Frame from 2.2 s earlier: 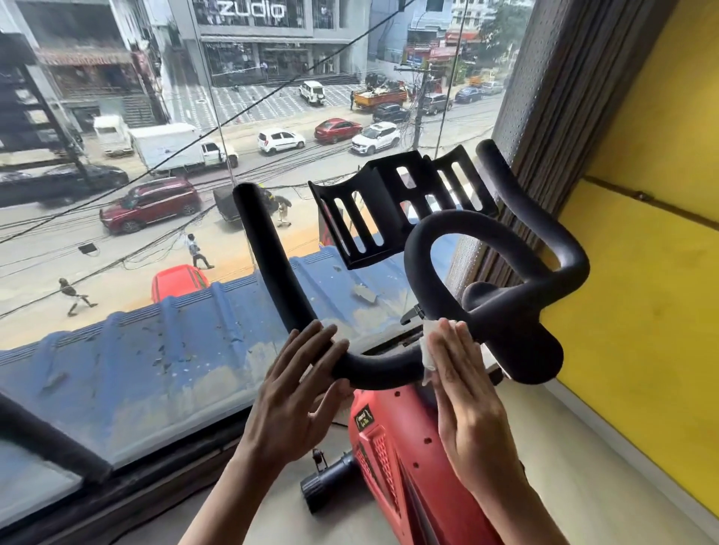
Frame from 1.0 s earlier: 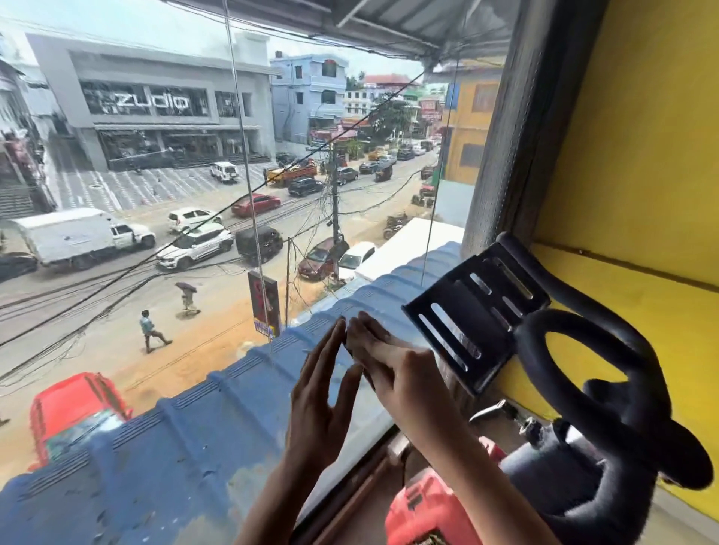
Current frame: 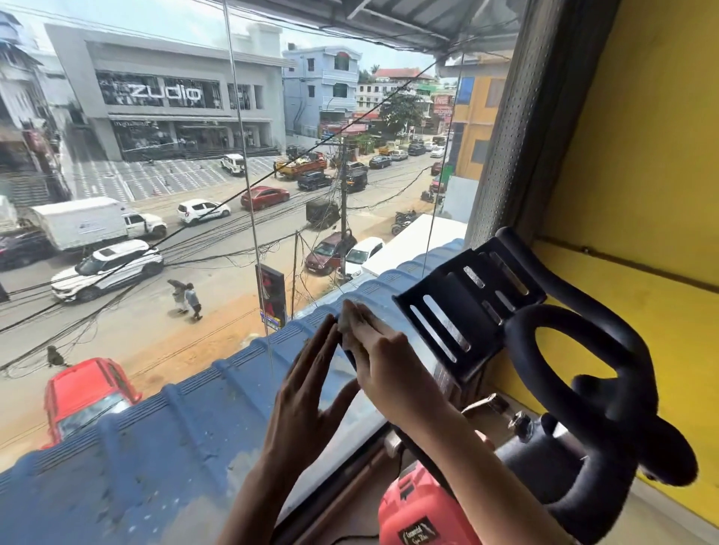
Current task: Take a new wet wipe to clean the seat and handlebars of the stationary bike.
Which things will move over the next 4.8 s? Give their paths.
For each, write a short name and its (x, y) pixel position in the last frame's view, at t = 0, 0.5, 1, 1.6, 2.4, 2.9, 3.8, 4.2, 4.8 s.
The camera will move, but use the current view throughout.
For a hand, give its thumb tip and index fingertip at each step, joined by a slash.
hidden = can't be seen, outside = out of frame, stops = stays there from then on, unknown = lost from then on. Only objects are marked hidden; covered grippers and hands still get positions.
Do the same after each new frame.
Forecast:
white wet wipe: hidden (416, 435) (584, 514) (608, 469) (611, 458) (595, 487) (613, 405) (643, 368) (648, 332)
left hand: (361, 375)/(335, 319) (408, 435)/(383, 383) (510, 505)/(482, 455) (565, 527)/(544, 495) (560, 522)/(525, 498) (558, 523)/(527, 499) (633, 452)/(586, 416) (634, 438)/(591, 411) (653, 403)/(610, 376)
right hand: (346, 331)/(347, 296) (434, 474)/(422, 420) (593, 539)/(585, 487) (627, 476)/(602, 433) (627, 474)/(605, 431) (605, 525)/(581, 470) (647, 419)/(610, 397) (645, 397)/(603, 376) (655, 358)/(648, 331)

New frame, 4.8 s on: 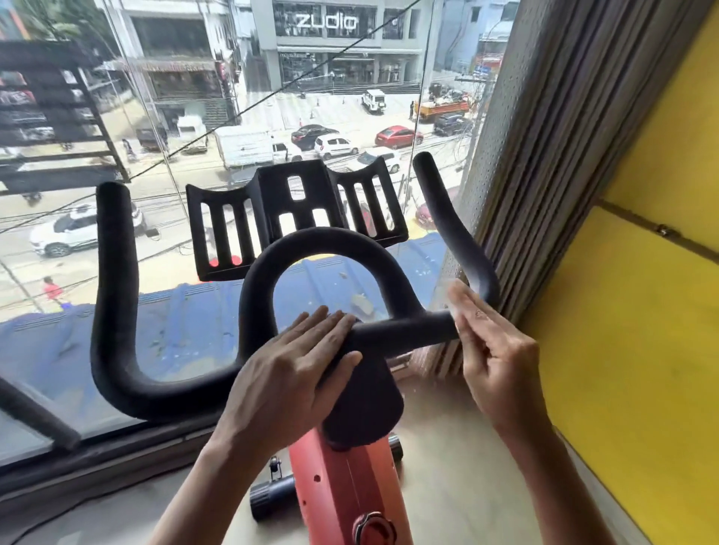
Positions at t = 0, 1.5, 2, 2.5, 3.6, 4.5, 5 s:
white wet wipe: (453, 289) (450, 296) (487, 301) (475, 313) (224, 366) (228, 374) (230, 378)
left hand: (351, 349)/(344, 313) (376, 352)/(365, 317) (377, 353)/(365, 316) (376, 352)/(365, 316) (219, 406)/(213, 365) (173, 422)/(160, 377) (219, 405)/(199, 355)
right hand: (453, 323)/(446, 286) (427, 339)/(431, 302) (492, 330)/(486, 301) (436, 324)/(441, 289) (243, 389)/(240, 350) (242, 395)/(210, 355) (276, 389)/(236, 357)

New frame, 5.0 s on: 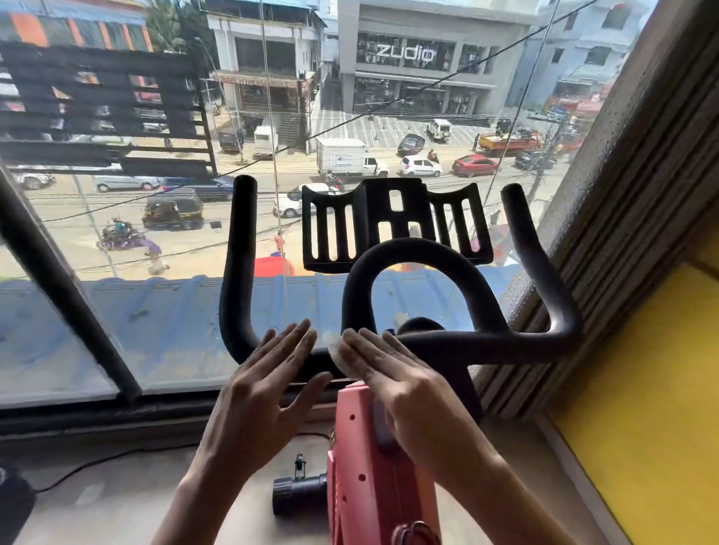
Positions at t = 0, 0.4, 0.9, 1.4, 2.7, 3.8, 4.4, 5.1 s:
white wet wipe: (336, 353) (499, 346) (555, 333) (541, 342) (477, 315) (478, 324) (371, 297) (356, 290)
left hand: (324, 373)/(310, 328) (402, 375)/(393, 330) (463, 364)/(449, 320) (467, 366)/(460, 323) (480, 276)/(475, 263) (492, 292)/(451, 285) (320, 301)/(316, 298) (335, 316)/(330, 311)
right hand: (373, 371)/(343, 336) (527, 386)/(509, 329) (586, 390)/(562, 335) (550, 403)/(533, 343) (479, 292)/(480, 278) (475, 304)/(486, 297) (360, 278)/(357, 248) (353, 279)/(344, 275)

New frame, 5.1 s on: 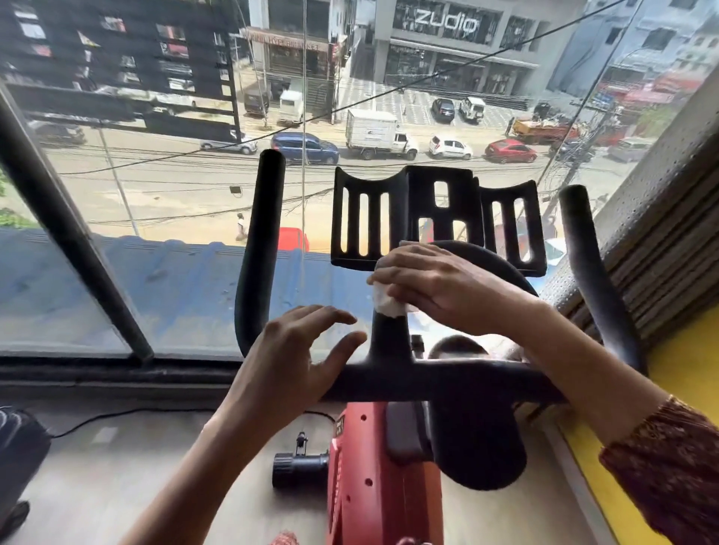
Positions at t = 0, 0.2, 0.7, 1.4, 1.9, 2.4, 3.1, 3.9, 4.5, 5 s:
white wet wipe: (388, 299) (386, 320) (416, 280) (480, 273) (510, 290) (500, 271) (537, 357) (394, 272) (388, 314) (380, 293)
left hand: (364, 333)/(356, 322) (359, 320)/(350, 306) (391, 271)/(379, 262) (432, 272)/(431, 235) (441, 281)/(452, 239) (462, 314)/(461, 262) (472, 362)/(449, 317) (362, 396)/(346, 349) (350, 397)/(336, 357) (368, 326)/(352, 297)
right hand: (386, 287)/(374, 279) (389, 301)/(368, 292) (445, 265)/(401, 253) (494, 284)/(473, 253) (517, 309)/(502, 269) (510, 302)/(508, 267) (538, 387)/(518, 348) (378, 305)/(376, 277) (374, 368)/(363, 334) (386, 310)/(366, 303)

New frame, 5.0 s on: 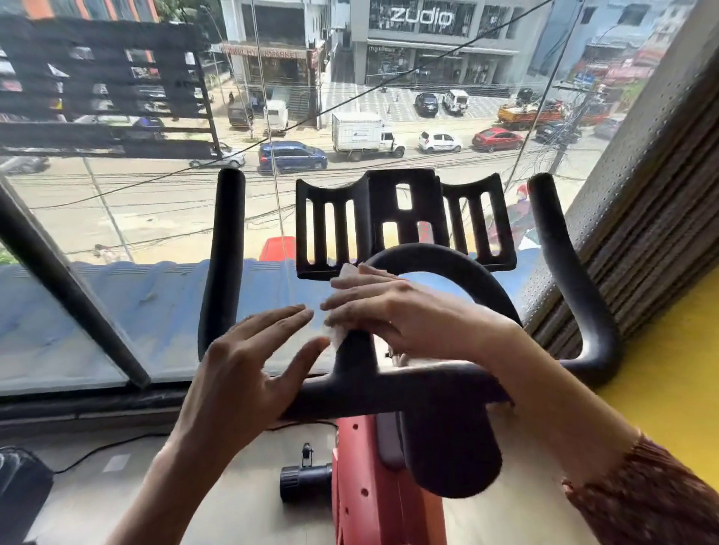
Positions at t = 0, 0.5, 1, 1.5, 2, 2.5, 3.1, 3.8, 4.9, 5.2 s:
white wet wipe: (344, 303) (417, 239) (469, 266) (497, 317) (503, 347) (400, 374) (536, 364) (555, 360) (551, 171) (554, 213)
left hand: (326, 341)/(313, 311) (394, 283)/(380, 238) (391, 285)/(396, 237) (388, 285)/(390, 242) (429, 352)/(414, 310) (370, 414)/(358, 346) (431, 424)/(433, 357) (554, 390)/(530, 333) (545, 203)/(552, 148) (551, 206)/(548, 153)
right hand: (350, 320)/(332, 315) (434, 249)/(411, 224) (474, 265)/(450, 247) (516, 338)/(484, 321) (505, 392)/(483, 343) (414, 375)/(400, 354) (552, 387)/(545, 352) (565, 373)/(539, 353) (561, 175)/(565, 159) (554, 235)/(555, 214)

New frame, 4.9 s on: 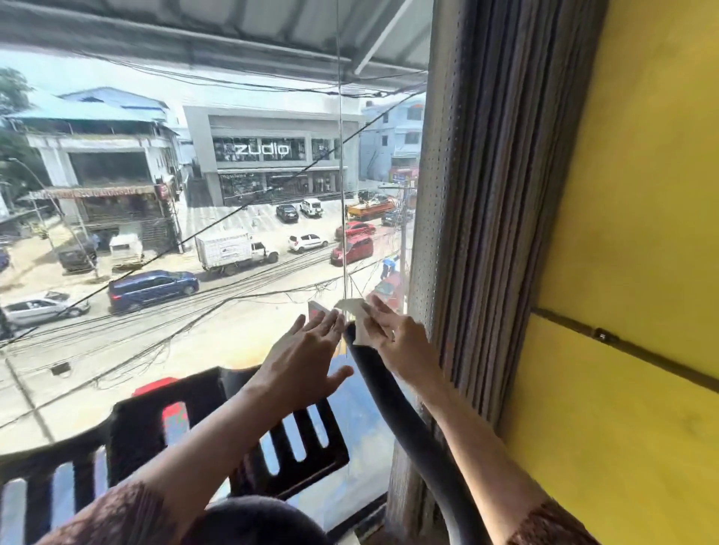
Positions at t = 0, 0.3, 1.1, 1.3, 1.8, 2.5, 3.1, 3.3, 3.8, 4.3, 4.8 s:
white wet wipe: (356, 318) (372, 364) (394, 366) (369, 330) (367, 314) (366, 335) (411, 400) (410, 424) (433, 473) outside outside
left hand: (359, 358)/(348, 299) (365, 361)/(347, 301) (362, 359)/(346, 295) (363, 359)/(347, 296) (356, 371)/(350, 301) (362, 385)/(364, 343) (395, 429)/(389, 396) (410, 441)/(401, 414) outside outside outside
right hand: (365, 322)/(365, 302) (380, 388)/(373, 365) (424, 373)/(398, 359) (377, 339)/(359, 316) (367, 326)/(360, 300) (375, 357)/(368, 328) (408, 405)/(396, 378) (425, 451)/(412, 410) (439, 506)/(418, 476) outside outside

